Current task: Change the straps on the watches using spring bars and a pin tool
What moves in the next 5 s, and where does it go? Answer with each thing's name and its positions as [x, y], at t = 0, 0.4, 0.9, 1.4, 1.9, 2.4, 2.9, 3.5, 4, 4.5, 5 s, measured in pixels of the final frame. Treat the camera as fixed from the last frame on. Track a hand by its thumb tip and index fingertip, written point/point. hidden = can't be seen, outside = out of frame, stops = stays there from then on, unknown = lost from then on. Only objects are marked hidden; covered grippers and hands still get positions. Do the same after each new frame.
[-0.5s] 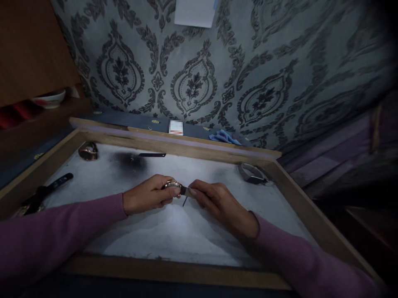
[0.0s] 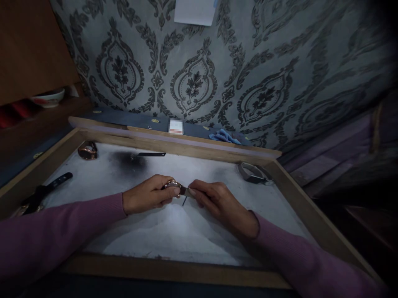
round metal watch case: [173, 186] [173, 187] [173, 187] [174, 189] [175, 190] [176, 190] [173, 193] [174, 194] [173, 192] [173, 190] [173, 194]
dark leather strap half: [185, 191] [185, 192] [184, 192] [184, 193] [184, 194] [183, 194] [183, 198] [184, 200] [183, 198] [183, 197] [183, 200]
left hand: [184, 190]/[176, 198] [184, 190]/[177, 199] [183, 192]/[175, 200] [181, 193]/[170, 199] [180, 193]/[170, 201] [180, 194]/[170, 200] [184, 199]/[169, 206] [185, 202]/[170, 207] [185, 198]/[172, 206] [185, 197]/[170, 203] [184, 201]/[169, 206]
right hand: [190, 190]/[189, 199] [190, 191]/[191, 202] [188, 192]/[194, 204] [187, 192]/[193, 207] [187, 193]/[195, 210] [185, 193]/[197, 208] [187, 197]/[192, 208] stops

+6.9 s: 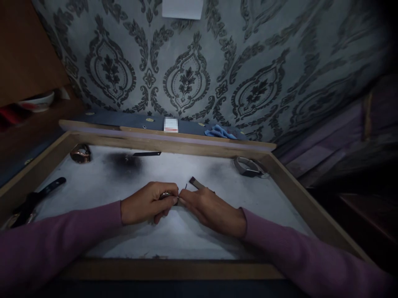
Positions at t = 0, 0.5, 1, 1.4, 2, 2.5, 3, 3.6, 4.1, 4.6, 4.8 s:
left hand: [179, 201]/[177, 208] [180, 197]/[171, 206] [185, 196]/[176, 201] [179, 201]/[172, 198] [178, 218]/[158, 212] [183, 205]/[166, 209] [182, 201]/[165, 207] [183, 204]/[168, 209] stops
right hand: [182, 200]/[183, 208] [183, 197]/[195, 214] [185, 194]/[192, 206] [182, 193]/[188, 206] [183, 199]/[193, 212] [183, 194]/[191, 208] [183, 194]/[189, 208] [184, 196]/[187, 208] [183, 195]/[191, 208] stops

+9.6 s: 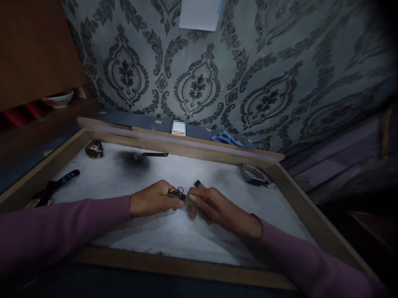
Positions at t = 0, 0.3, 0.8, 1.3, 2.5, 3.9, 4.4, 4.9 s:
left hand: [184, 204]/[172, 209] [184, 206]/[172, 211] [184, 205]/[169, 207] [183, 205]/[168, 207] [180, 203]/[172, 204] [186, 209]/[173, 205] [187, 209]/[173, 206] [185, 211]/[179, 214]
right hand: [188, 195]/[194, 214] [187, 197]/[195, 212] [188, 197]/[196, 211] [188, 198]/[196, 213] [188, 194]/[197, 210] [191, 199]/[200, 211] [196, 199]/[199, 210] [198, 200]/[200, 212]

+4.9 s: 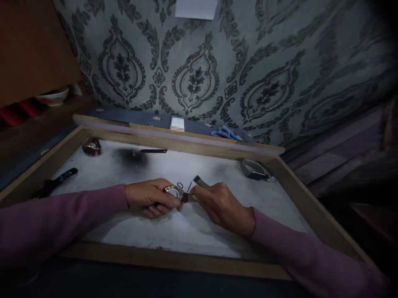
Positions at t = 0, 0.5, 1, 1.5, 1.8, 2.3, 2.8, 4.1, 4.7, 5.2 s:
left hand: [184, 206]/[179, 209] [184, 203]/[174, 203] [184, 204]/[171, 204] [189, 204]/[176, 203] [188, 201]/[178, 200] [187, 202]/[176, 199] stops
right hand: [197, 196]/[200, 207] [190, 195]/[199, 207] stops

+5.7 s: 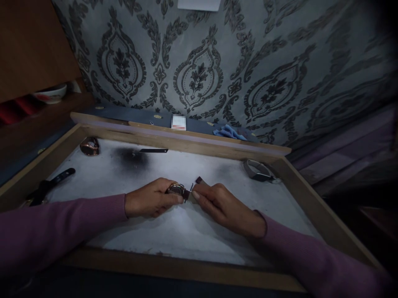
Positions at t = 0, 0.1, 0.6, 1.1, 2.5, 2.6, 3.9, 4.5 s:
left hand: [184, 200]/[175, 200] [183, 201]/[175, 200] [185, 201]/[175, 199] [187, 201]/[175, 199] [185, 202]/[177, 201] [185, 201]/[175, 201] [188, 209]/[178, 207] [187, 208]/[178, 204]

